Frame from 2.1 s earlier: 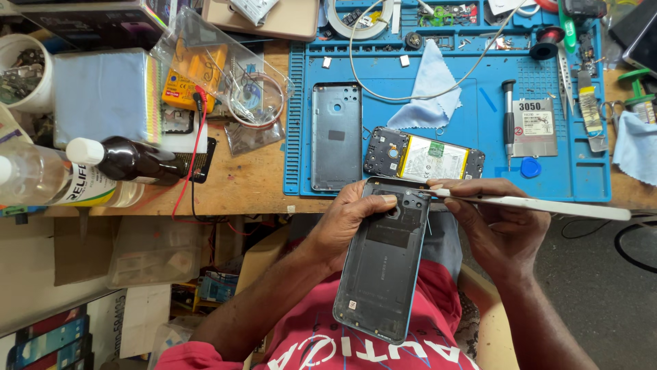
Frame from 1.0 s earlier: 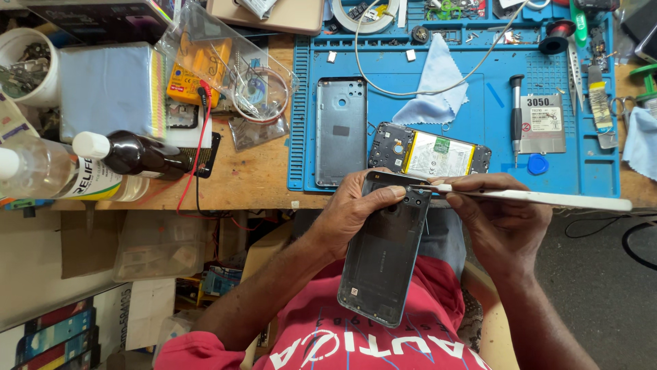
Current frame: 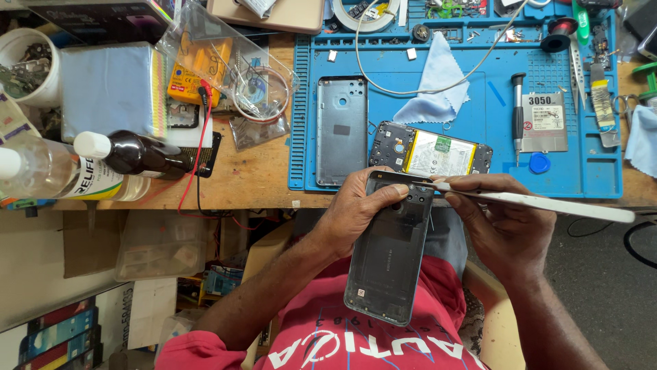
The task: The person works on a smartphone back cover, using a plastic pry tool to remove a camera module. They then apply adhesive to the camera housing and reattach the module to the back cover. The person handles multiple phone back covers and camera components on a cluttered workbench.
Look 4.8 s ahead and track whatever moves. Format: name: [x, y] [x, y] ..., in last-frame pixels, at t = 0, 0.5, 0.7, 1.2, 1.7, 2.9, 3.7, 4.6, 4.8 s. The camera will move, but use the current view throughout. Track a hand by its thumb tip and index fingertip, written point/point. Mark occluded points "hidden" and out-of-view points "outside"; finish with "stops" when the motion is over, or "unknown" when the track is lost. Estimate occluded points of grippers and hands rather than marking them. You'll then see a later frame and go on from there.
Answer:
blue phone back cover with dark inside: [388, 248] [389, 252] [388, 253] [389, 253] [390, 251] [410, 224] [425, 200] [398, 189] [398, 188]
long flat pry tool: [532, 201] [516, 223] [523, 216] [526, 211] [527, 195] [537, 91] [510, 91] stops
left hand: [403, 188]/[407, 188] [402, 190]/[409, 190] [403, 190]/[409, 191] [402, 191]/[408, 190] [405, 190]/[411, 192] [395, 171]/[408, 168] [408, 165]/[416, 148] [380, 155]/[389, 140] [379, 155]/[388, 141]
right hand: [454, 199]/[458, 182] [441, 206]/[446, 191] [445, 203]/[449, 188] [447, 202]/[454, 188] [452, 195]/[460, 181] [507, 120]/[526, 121] [423, 148]/[425, 137] [395, 141]/[396, 128] [396, 141]/[401, 133]

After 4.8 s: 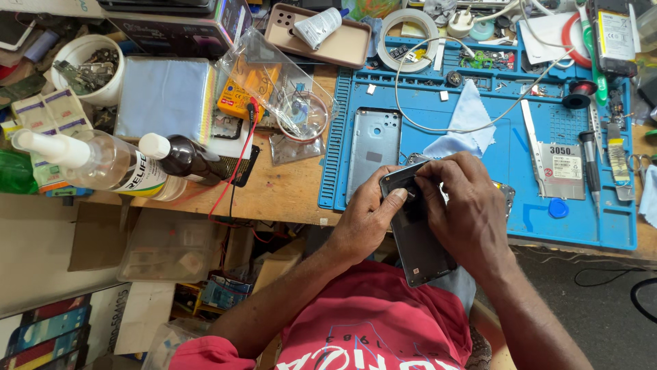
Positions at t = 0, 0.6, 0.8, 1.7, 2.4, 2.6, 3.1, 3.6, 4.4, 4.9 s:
blue phone back cover with dark inside: [419, 225] [294, 146] [306, 150] [296, 147] stops
left hand: [403, 191]/[412, 179] [301, 112]/[293, 76] [310, 110]/[306, 80] [371, 90]/[373, 87] [376, 89]/[380, 91] [377, 93]/[382, 93] [373, 92]/[378, 93] [374, 92]/[376, 92] [372, 95]/[375, 98] [397, 153]/[386, 105]
right hand: [421, 180]/[427, 173] [436, 183]/[438, 177] [430, 187]/[433, 179] [395, 107]/[399, 98] [394, 102]/[397, 94] [396, 103]/[399, 97] [401, 101]/[401, 88] [394, 104]/[394, 92] [403, 117]/[399, 103] [404, 129]/[402, 111]

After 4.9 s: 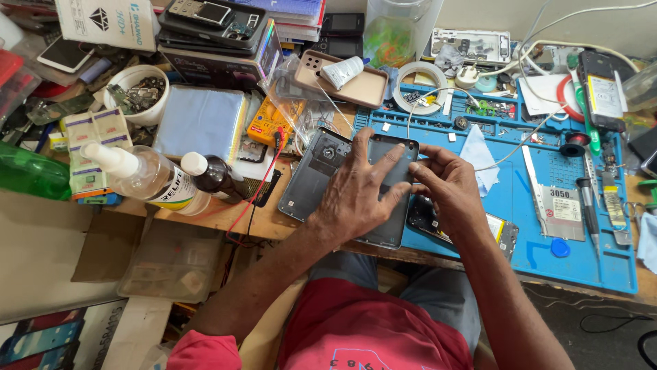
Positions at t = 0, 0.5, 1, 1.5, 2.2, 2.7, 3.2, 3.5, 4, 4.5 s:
light blue patterned phone back cover: [388, 191] [333, 159] [328, 173] [347, 190] [360, 202] [361, 204] [364, 204] [366, 205] stops
small black square camera lens cover: hidden [397, 213] [399, 211] [415, 182] [414, 182] [412, 185] [414, 182] [417, 183] [422, 184] [414, 183]
left hand: [408, 188]/[399, 144] [335, 158]/[354, 118] [301, 173]/[336, 135] [322, 181]/[361, 150] [337, 187]/[376, 164] [341, 186]/[380, 168] [342, 190]/[381, 168] [344, 191]/[380, 167] [344, 193]/[382, 170] [344, 195]/[380, 178]
right hand: [414, 166]/[412, 150] [431, 167]/[429, 158] [396, 221]/[402, 203] [425, 189]/[424, 179] [425, 187]/[422, 174] [423, 195]/[426, 186] [426, 199]/[427, 184] [428, 192]/[430, 180] [430, 188]/[427, 176] [426, 187]/[421, 177]

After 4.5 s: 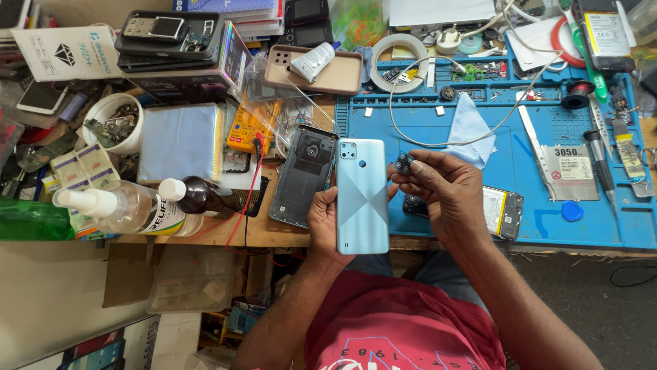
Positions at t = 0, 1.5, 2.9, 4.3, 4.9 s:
light blue patterned phone back cover: [362, 196] [375, 198] [378, 203] [373, 201] [374, 198]
small black square camera lens cover: [404, 162] [365, 152] [368, 159] [445, 174] [445, 162]
left hand: [335, 187]/[369, 162] [351, 190]/[359, 156] [351, 199]/[363, 160] [347, 181]/[372, 152] [323, 172]/[370, 155]
right hand: [417, 165]/[411, 155] [376, 162]/[370, 145] [380, 173]/[380, 145] [445, 204]/[450, 171] [420, 231]/[451, 163]

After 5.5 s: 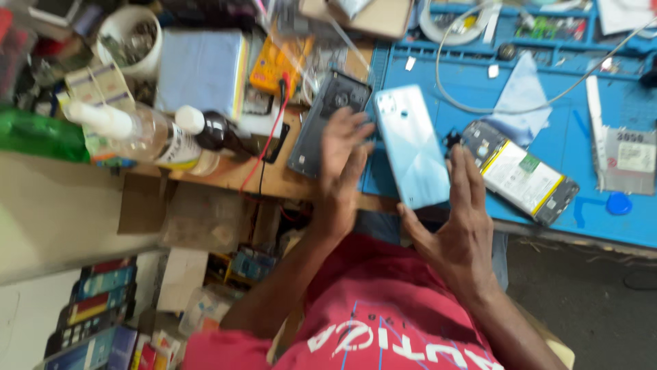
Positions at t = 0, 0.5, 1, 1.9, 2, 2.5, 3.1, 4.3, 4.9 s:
blue phone back cover with dark inside: [327, 121] [336, 119] [333, 145] [342, 154] [341, 155] [340, 155] [342, 156] [346, 151] [336, 152]
small black square camera lens cover: [453, 140] [447, 151] [495, 128] [446, 148] [445, 147] [439, 148] [449, 159] [447, 150] [447, 149]
left hand: [357, 149]/[346, 108] [353, 136]/[338, 86] [297, 134]/[344, 110] [311, 144]/[356, 126] [309, 144]/[354, 125] [310, 144]/[350, 124] [311, 144]/[350, 124] [316, 138]/[356, 118] [310, 144]/[327, 127]
right hand: [404, 208]/[461, 149] [403, 213]/[453, 157] [461, 174]/[500, 135] [462, 152]/[458, 134] [453, 157]/[453, 135] [445, 162]/[446, 137] [456, 170]/[463, 166] [456, 158]/[464, 150] [457, 156]/[467, 149]

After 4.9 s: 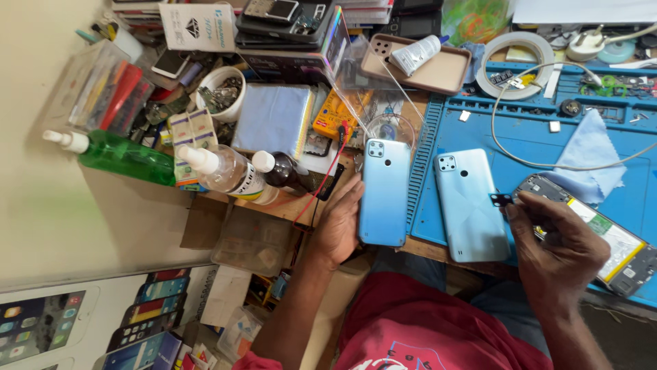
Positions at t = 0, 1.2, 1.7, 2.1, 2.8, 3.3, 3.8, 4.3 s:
small black square camera lens cover: [501, 199] [470, 225] [474, 232] [476, 233] [473, 235] [471, 235] [472, 237] [468, 241]
left hand: [360, 184]/[377, 169] [461, 225]/[459, 234] [467, 233]/[466, 228] [465, 236]/[474, 235] [462, 234]/[473, 235] [458, 231]/[471, 234] [459, 239]/[475, 230] [458, 243]/[475, 231]
right hand: [512, 208]/[523, 202] [491, 239]/[502, 215] [489, 247]/[506, 220] [484, 247]/[503, 218] [483, 248]/[498, 217] [487, 246]/[498, 216] [481, 248]/[492, 220] [480, 252]/[488, 224]

